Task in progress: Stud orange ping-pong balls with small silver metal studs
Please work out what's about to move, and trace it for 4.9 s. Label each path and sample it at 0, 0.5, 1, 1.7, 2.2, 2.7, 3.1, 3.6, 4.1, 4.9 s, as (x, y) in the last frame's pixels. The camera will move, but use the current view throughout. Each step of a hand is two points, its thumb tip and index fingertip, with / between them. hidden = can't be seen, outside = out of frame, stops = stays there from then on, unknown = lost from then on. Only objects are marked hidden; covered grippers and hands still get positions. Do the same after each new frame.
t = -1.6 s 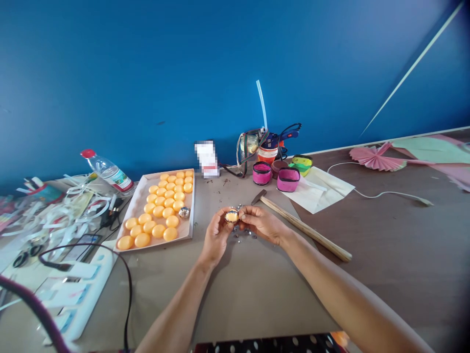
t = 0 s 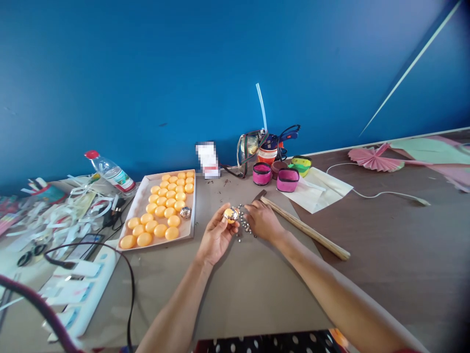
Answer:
right hand: (248, 215)/(245, 210) (245, 217)/(245, 220) (243, 221)/(241, 222) (240, 213)/(240, 213) (237, 218)/(238, 218) (235, 219)/(237, 221) (235, 220)/(238, 220) (235, 220)/(239, 220) (243, 209)/(240, 212) (247, 218)/(243, 219)

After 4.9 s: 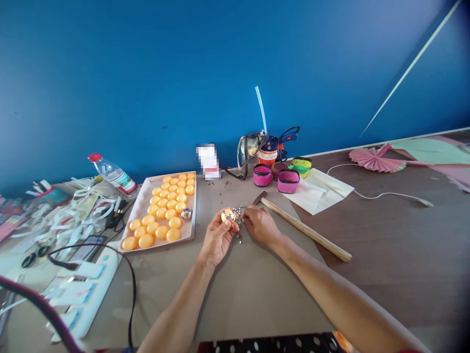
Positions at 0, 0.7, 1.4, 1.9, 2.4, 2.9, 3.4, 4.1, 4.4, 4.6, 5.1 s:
right hand: (247, 219)/(244, 221) (246, 218)/(240, 218) (244, 219)/(238, 220) (242, 213)/(242, 213) (239, 217)/(240, 219) (237, 218)/(240, 221) (238, 218)/(241, 220) (238, 220)/(240, 220) (237, 220)/(241, 219) (241, 213)/(240, 214) (246, 220)/(243, 222)

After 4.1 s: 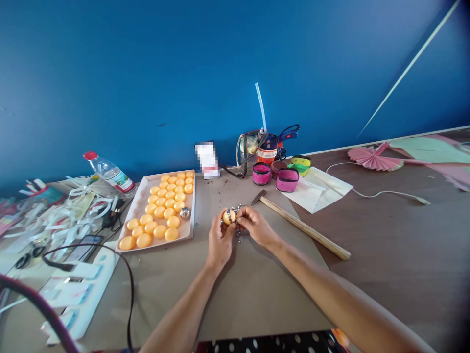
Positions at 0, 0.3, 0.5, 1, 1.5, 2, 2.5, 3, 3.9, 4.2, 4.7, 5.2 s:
right hand: (237, 218)/(239, 219) (236, 219)/(240, 218) (240, 211)/(239, 213) (245, 219)/(243, 221) (241, 223)/(240, 221) (243, 217)/(236, 217) (246, 210)/(242, 211) (243, 209)/(241, 212) (244, 207)/(242, 212) (243, 209)/(240, 212) (239, 218)/(238, 217) (240, 219)/(237, 222)

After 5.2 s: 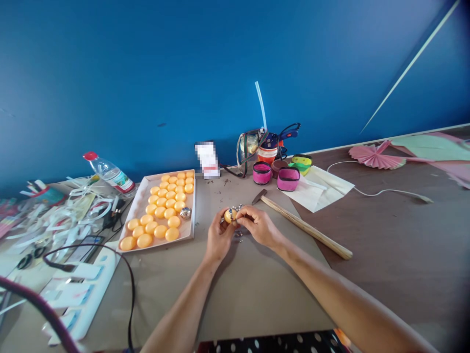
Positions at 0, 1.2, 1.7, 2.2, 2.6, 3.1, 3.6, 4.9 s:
left hand: (238, 222)/(231, 210) (237, 224)/(232, 211) (229, 217)/(226, 208) unknown
right hand: (240, 219)/(238, 222) (237, 220)/(241, 220) (247, 211)/(242, 212) (244, 222)/(239, 219) (244, 217)/(240, 220) (240, 212)/(242, 216) (239, 216)/(241, 217) (239, 218)/(241, 219)

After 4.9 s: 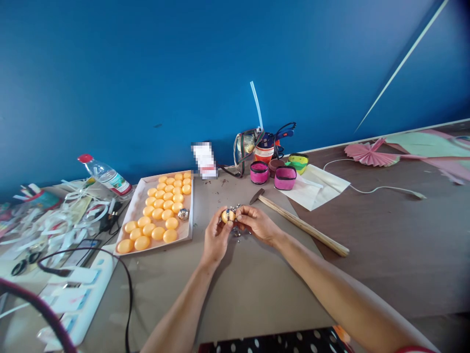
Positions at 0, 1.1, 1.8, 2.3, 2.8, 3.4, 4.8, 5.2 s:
left hand: (231, 221)/(227, 209) (229, 219)/(224, 207) (228, 218)/(223, 208) (229, 218)/(223, 208) (233, 220)/(227, 209) (233, 222)/(227, 209) (232, 220)/(227, 208) (222, 216)/(221, 207)

